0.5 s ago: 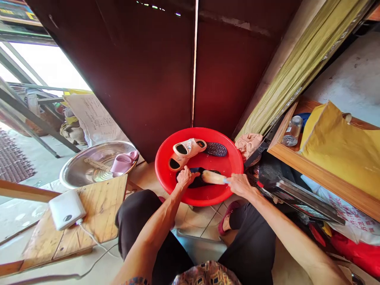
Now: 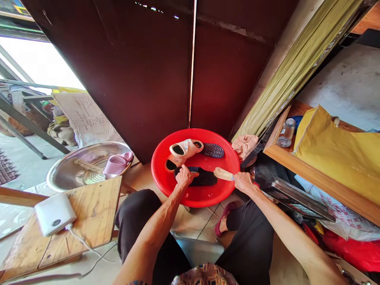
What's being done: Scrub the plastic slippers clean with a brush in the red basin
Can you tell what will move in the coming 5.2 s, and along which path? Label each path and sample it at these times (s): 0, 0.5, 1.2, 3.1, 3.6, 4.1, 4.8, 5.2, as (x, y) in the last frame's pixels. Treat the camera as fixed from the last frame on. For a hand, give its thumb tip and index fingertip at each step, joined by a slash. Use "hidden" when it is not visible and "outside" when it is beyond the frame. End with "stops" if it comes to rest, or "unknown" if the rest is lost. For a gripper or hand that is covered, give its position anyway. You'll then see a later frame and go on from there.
scrub brush with blue handle: (226, 175) (212, 171) (203, 176) (220, 173) (211, 174) (218, 173) (203, 155) (213, 172)
dark blue plastic slipper: hidden hidden (208, 173) hidden (204, 176) (197, 172) (210, 178) (202, 177)
right hand: (236, 182)/(234, 182) (218, 180)/(216, 181) (212, 192)/(210, 189) (224, 185)/(222, 184) (220, 188)/(218, 186) (232, 188)/(228, 183) (220, 169)/(214, 163) (228, 189)/(224, 182)

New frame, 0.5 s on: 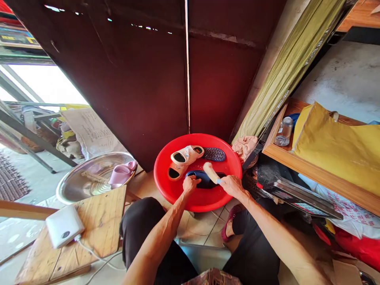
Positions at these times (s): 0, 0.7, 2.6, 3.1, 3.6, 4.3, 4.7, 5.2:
scrub brush with blue handle: (213, 174) (205, 179) (222, 175) (213, 178) (220, 176) (202, 159) (214, 175) (208, 180)
dark blue plastic slipper: hidden (210, 176) hidden (205, 180) (198, 176) (212, 181) (204, 181) (200, 183)
right hand: (219, 182)/(218, 184) (214, 195)/(213, 193) (226, 187)/(224, 186) (222, 190)/(220, 189) (234, 190)/(230, 186) (221, 172)/(214, 166) (230, 191)/(226, 185) (224, 192)/(218, 188)

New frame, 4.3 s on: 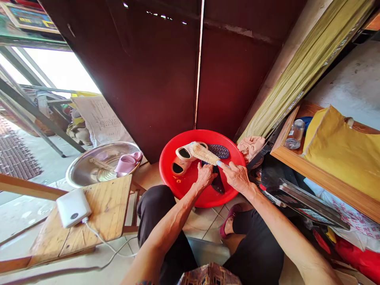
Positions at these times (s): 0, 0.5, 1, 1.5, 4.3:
scrub brush with blue handle: (208, 156) (218, 173) (211, 177) (230, 174) (221, 172)
dark blue plastic slipper: (215, 179) (207, 178) (203, 180) (199, 173) (204, 169)
left hand: (214, 174)/(214, 171) (204, 176)/(203, 174) (196, 175)/(196, 175) (194, 168)/(191, 171) (182, 161)/(191, 167)
right hand: (225, 170)/(219, 164) (233, 190)/(229, 184) (227, 191)/(221, 186) (228, 176)/(226, 170) (224, 187)/(223, 184)

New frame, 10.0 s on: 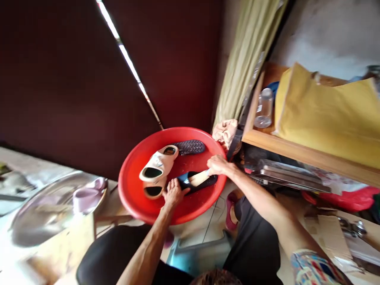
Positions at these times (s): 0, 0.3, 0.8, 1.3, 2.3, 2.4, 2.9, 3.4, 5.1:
scrub brush with blue handle: (201, 177) (196, 179) (200, 174) (202, 174) (197, 178) (201, 176) (201, 175) (201, 178) (195, 169)
dark blue plastic slipper: (191, 182) (188, 184) (190, 182) (190, 181) (188, 184) (191, 181) (190, 179) (188, 183) (171, 175)
left hand: (185, 188)/(177, 179) (187, 188)/(177, 180) (185, 188)/(178, 179) (186, 188)/(179, 178) (188, 189)/(179, 180) (187, 191)/(179, 180) (186, 192)/(182, 179) (184, 192)/(182, 184) (150, 177)/(150, 181)

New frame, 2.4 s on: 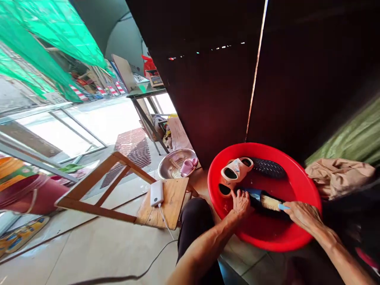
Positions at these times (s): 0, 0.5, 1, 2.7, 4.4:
scrub brush with blue handle: (274, 204) (276, 203) (276, 208) (271, 193) (273, 191)
dark blue plastic slipper: (259, 201) (258, 199) (255, 201) (246, 184) (253, 195)
left hand: (252, 208)/(247, 192) (250, 209)/(250, 193) (249, 208)/(248, 198) (231, 176)/(229, 178) (243, 204)/(238, 208)
right hand: (287, 210)/(282, 209) (290, 209)/(288, 209) (292, 213)/(291, 214) (288, 203)/(283, 198) (283, 202)/(282, 202)

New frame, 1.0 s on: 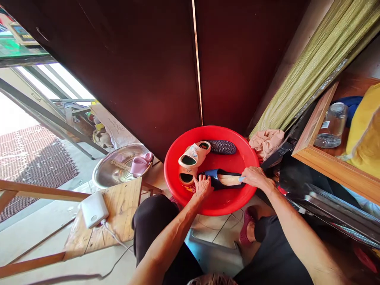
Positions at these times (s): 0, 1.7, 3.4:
scrub brush with blue handle: (232, 180) (227, 169) (229, 167)
dark blue plastic slipper: (216, 180) (205, 167) (214, 175)
left hand: (212, 187)/(210, 178) (190, 163)/(189, 166) (205, 186)/(202, 191)
right hand: (243, 180)/(243, 180) (239, 174)/(236, 170) (236, 174)/(236, 174)

